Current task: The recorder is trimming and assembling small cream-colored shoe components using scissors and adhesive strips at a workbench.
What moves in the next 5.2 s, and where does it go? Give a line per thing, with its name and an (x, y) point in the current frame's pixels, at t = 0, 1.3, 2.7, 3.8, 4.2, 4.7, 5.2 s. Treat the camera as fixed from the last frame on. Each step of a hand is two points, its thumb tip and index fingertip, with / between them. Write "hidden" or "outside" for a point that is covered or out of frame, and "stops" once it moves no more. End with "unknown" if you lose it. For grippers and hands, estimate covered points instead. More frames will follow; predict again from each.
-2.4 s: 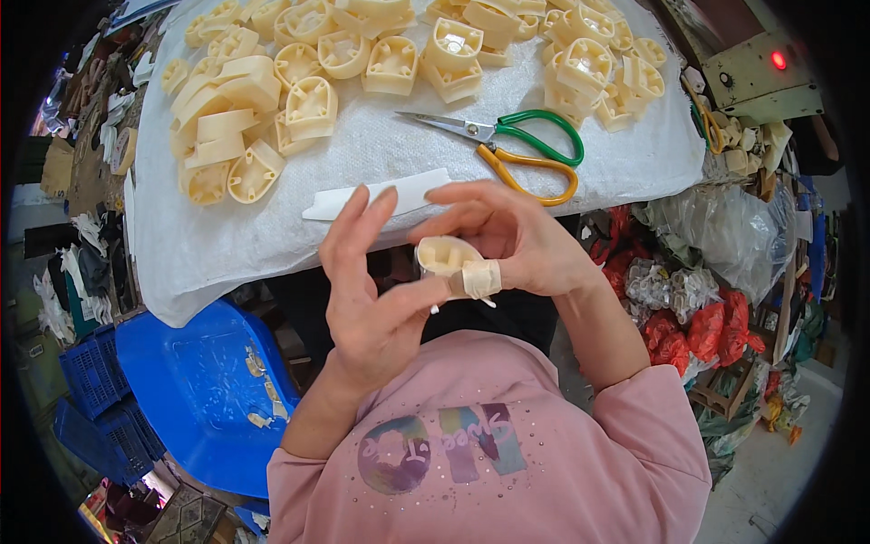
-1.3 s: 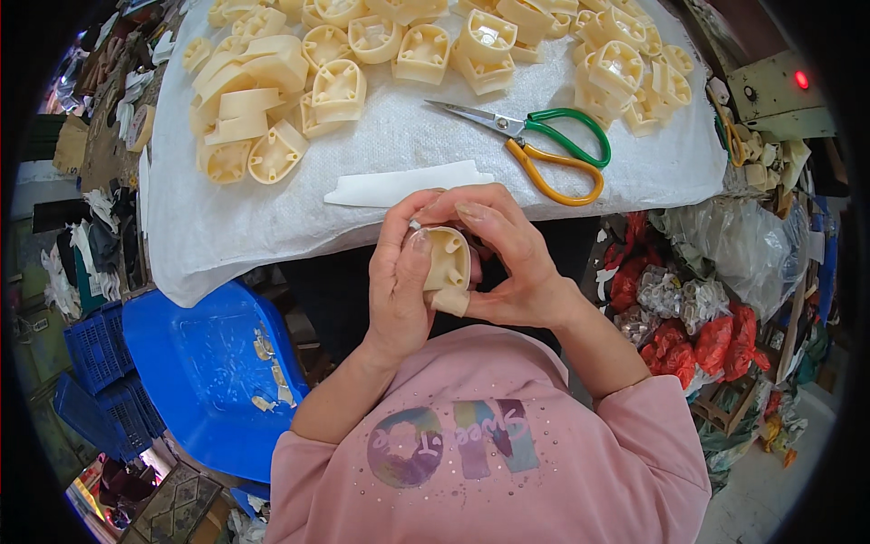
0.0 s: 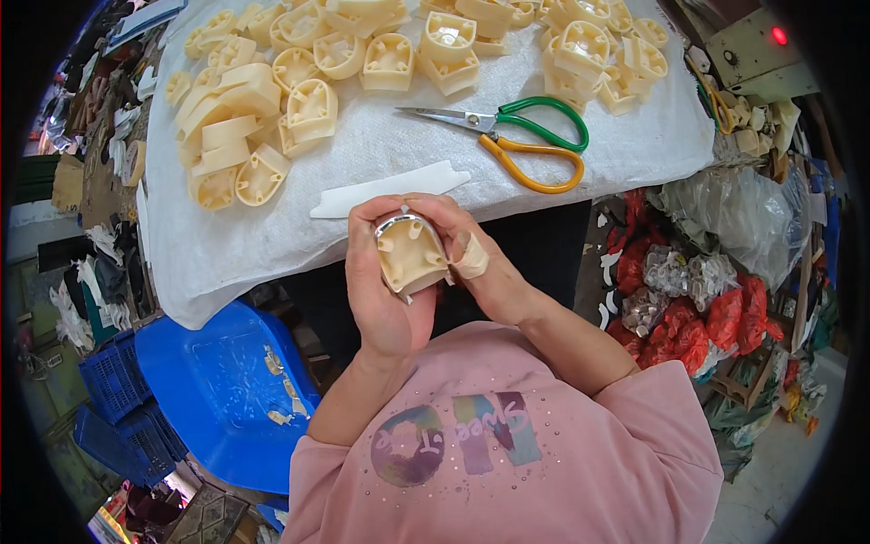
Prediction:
cream shoe heel with silver wrap: (411, 252) (414, 237) (426, 234) (465, 233) (445, 254) (447, 267) (428, 258)
left hand: (364, 228)/(397, 200) (456, 283)/(374, 182) (451, 248)/(399, 218) (426, 282)/(412, 230) (423, 279)/(415, 275) (428, 276)/(424, 279) (406, 275)/(401, 275)
right hand: (444, 245)/(407, 204) (428, 279)/(422, 187) (451, 208)/(424, 186) (466, 195)/(440, 190) (448, 212)/(429, 227) (439, 216)/(429, 239) (465, 268)/(431, 233)

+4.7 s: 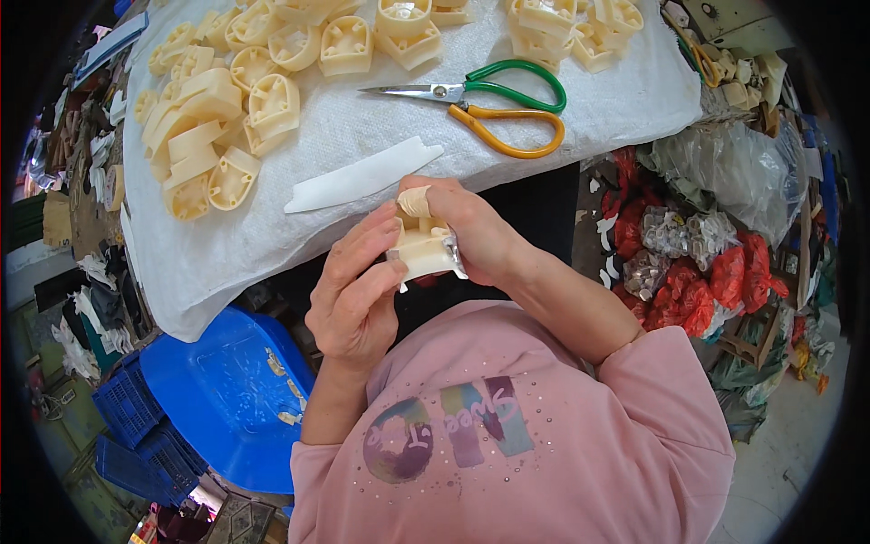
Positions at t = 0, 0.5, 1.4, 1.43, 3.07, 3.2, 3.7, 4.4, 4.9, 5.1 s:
cream shoe heel with silver wrap: (426, 248) (403, 241) (403, 236) (400, 236) hidden hidden hidden hidden hidden hidden
cream plastic shoe heel: (273, 105) (273, 105) (273, 105) (273, 105) (273, 105) (273, 105) (273, 105) (367, 138) (359, 243) (359, 251)
white-backed silver adhesive strip: (364, 177) (364, 177) (364, 177) (364, 177) (331, 177) (334, 164) (278, 221) (278, 225) (305, 224) (296, 239)
left hand: (405, 260)/(400, 264) (382, 261)/(375, 262) (383, 259)/(376, 258) (382, 260)/(374, 258) (246, 337)/(239, 324) (288, 285)/(299, 261) (250, 241)/(280, 189) (244, 247)/(274, 200) (282, 239)/(316, 190) (291, 247)/(338, 188)
right hand: (412, 196)/(405, 221) (443, 247)/(404, 215) (432, 214)/(409, 205) (433, 203)/(407, 194) (377, 186)/(367, 179) (374, 189)/(367, 179) (339, 129)/(306, 109) (409, 144)/(365, 112) (386, 242)/(372, 187) (394, 225)/(373, 217)

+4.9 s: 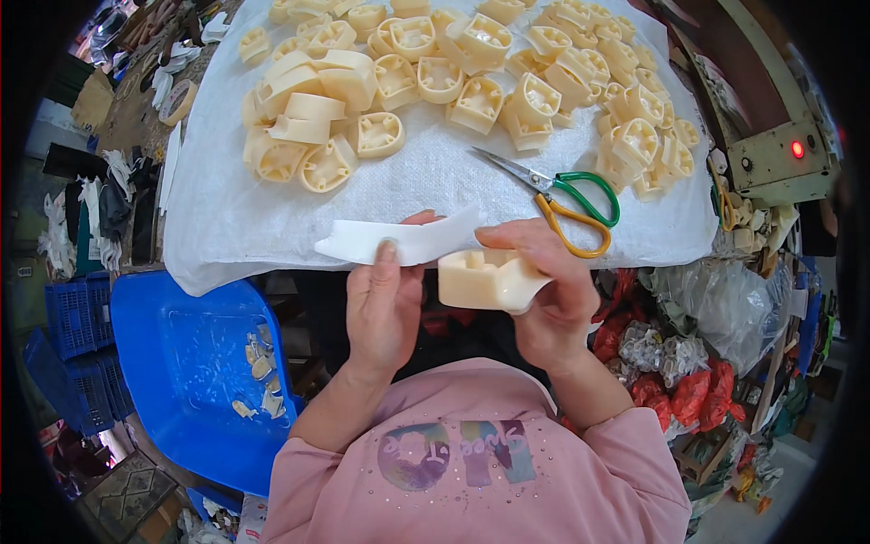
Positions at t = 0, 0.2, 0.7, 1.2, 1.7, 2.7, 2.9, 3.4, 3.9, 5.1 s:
cream plastic shoe heel: (487, 279) (483, 284) (479, 283) (462, 270) (460, 273) (464, 285) (465, 289) (459, 294) (469, 297) (476, 300)
white-backed silver adhesive strip: (401, 239) (403, 250) (403, 258) (404, 258) (424, 267) (437, 303) (442, 288) (438, 312) (449, 288) (453, 294)
left hand: (376, 243)/(415, 214) (400, 255)/(449, 223) (410, 264)/(457, 226) (402, 260)/(441, 226) (412, 274)/(423, 256) (425, 281)/(471, 268) (431, 280)/(477, 276) (449, 286)/(475, 278) (446, 306)/(445, 286) (460, 303)/(452, 287)
right hand: (488, 285)/(514, 241) (493, 274)/(512, 265) (494, 276)/(500, 268) (475, 281)/(481, 261) (481, 297)/(459, 294) (477, 304)/(473, 275) (479, 316)/(476, 291) (477, 312)/(475, 297) (483, 311)/(478, 289) (484, 311)/(483, 288)

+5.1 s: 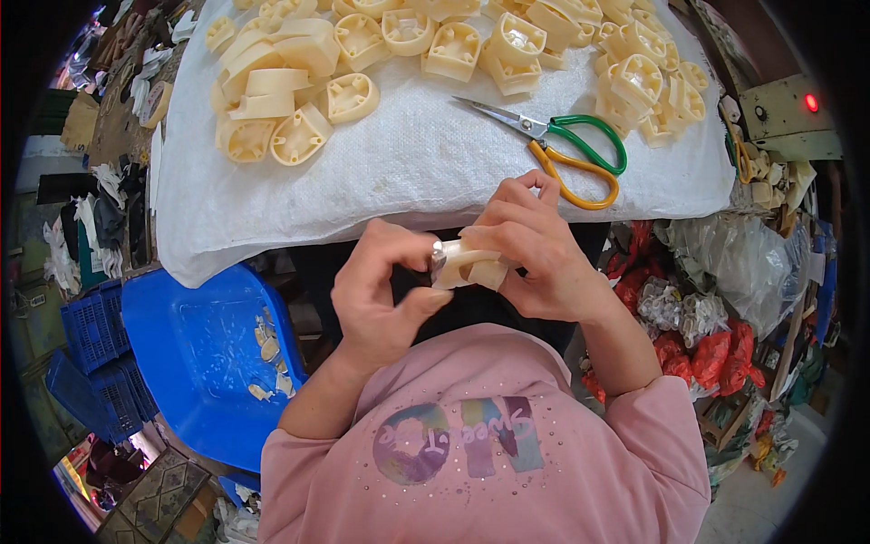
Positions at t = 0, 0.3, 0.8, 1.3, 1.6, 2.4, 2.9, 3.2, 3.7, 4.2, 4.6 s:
cream plastic shoe heel: (465, 264) (449, 248) (431, 243) (458, 260) (458, 254) (464, 255) (469, 250) (468, 247) (474, 252) (470, 249) (490, 231)
white-backed silver adhesive strip: (438, 258) (428, 226) (472, 211) (479, 233) (462, 231) (499, 275) (480, 224) (491, 230) (492, 227) (494, 237) (461, 218)
left hand: (445, 269)/(436, 251) (444, 271)/(445, 262) (423, 264)/(413, 269) (447, 284)/(442, 293) (452, 283)/(447, 291) (457, 276)/(450, 281) (459, 260)/(441, 252) (457, 247)/(447, 243) (464, 251)/(452, 241) (458, 243)/(450, 236) (464, 316)/(464, 235)
right hand: (479, 275)/(472, 250) (473, 274)/(466, 255) (500, 257)/(509, 211) (527, 237)/(497, 227) (505, 260)/(481, 231) (470, 249)/(448, 191) (485, 240)/(475, 221) (492, 239)/(490, 218) (492, 235)/(485, 227) (536, 232)/(528, 198) (495, 270)/(502, 162)

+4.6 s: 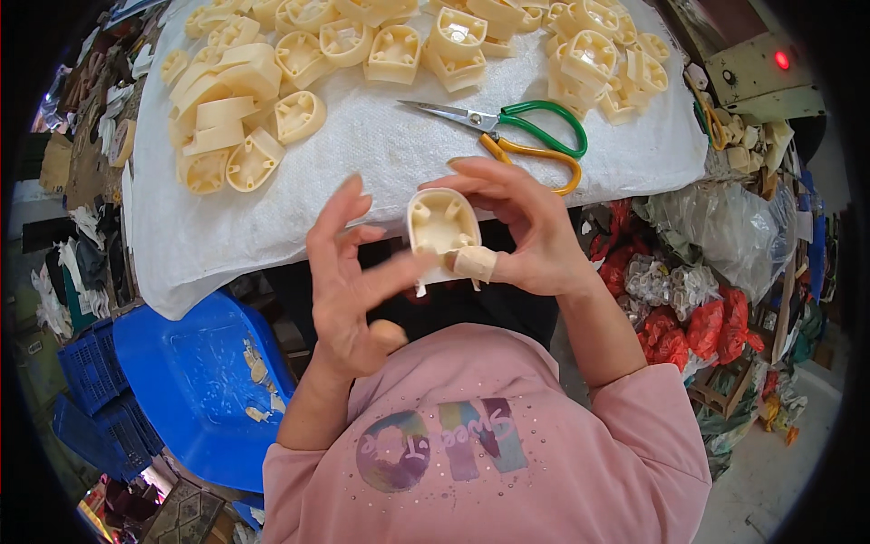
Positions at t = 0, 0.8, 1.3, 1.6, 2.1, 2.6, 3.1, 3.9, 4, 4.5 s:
cream plastic shoe heel: (443, 234) (415, 284) (409, 275) (430, 293) (412, 263) (401, 260) (400, 244) (428, 235) (421, 237) (427, 261)
white-backed silver adhesive strip: (412, 224) (415, 256) (399, 238) (409, 265) (411, 230) (389, 223) (394, 203) (444, 220) (443, 224) (404, 239)
left hand: (422, 325)/(414, 242) (383, 242)/(421, 215) (329, 244)/(393, 191) (358, 241)/(406, 187) (378, 232)/(373, 185) (357, 238)/(386, 206) (364, 240)/(380, 187) (449, 282)/(382, 191) (443, 274)/(391, 201) (427, 285)/(407, 228)
right hand: (454, 273)/(448, 162) (425, 314)/(410, 227) (433, 273)/(419, 206) (416, 245)/(409, 258) (424, 258)/(399, 211) (422, 261)/(389, 215) (448, 213)/(393, 197) (434, 251)/(429, 198) (442, 248)/(436, 196) (436, 230)/(437, 229)

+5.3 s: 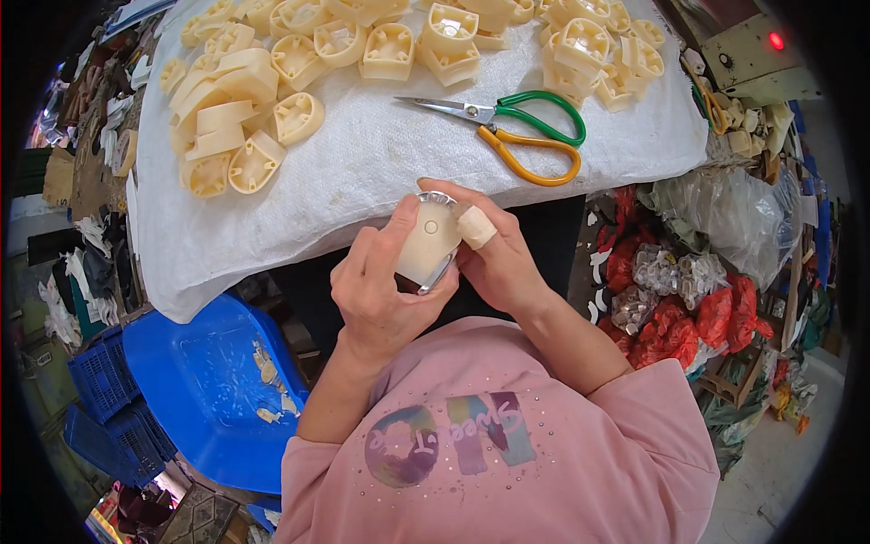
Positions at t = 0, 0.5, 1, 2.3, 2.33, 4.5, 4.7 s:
cream plastic shoe heel: (427, 242) (414, 233) (365, 232) (382, 243) (382, 244) (383, 177) (399, 170)
white-backed silver adhesive strip: (436, 199) (425, 194) (342, 250) (360, 272) (361, 273) (362, 208) (382, 198)
green and yellow handled scissors: (488, 117) (488, 117) (488, 116) (480, 279) (480, 281) (544, 154) (588, 137)
left hand: (439, 251)/(411, 200) (440, 249)/(396, 194) (371, 261)/(357, 179) (415, 268)/(363, 214) (416, 269)/(364, 214) (398, 210)/(371, 147) (393, 206)/(384, 143)
right hand: (457, 209)/(421, 192) (423, 242)/(420, 182) (538, 154)/(515, 111) (494, 335)/(462, 290) (496, 336)/(461, 290) (563, 217)/(552, 154) (576, 180)/(547, 115)

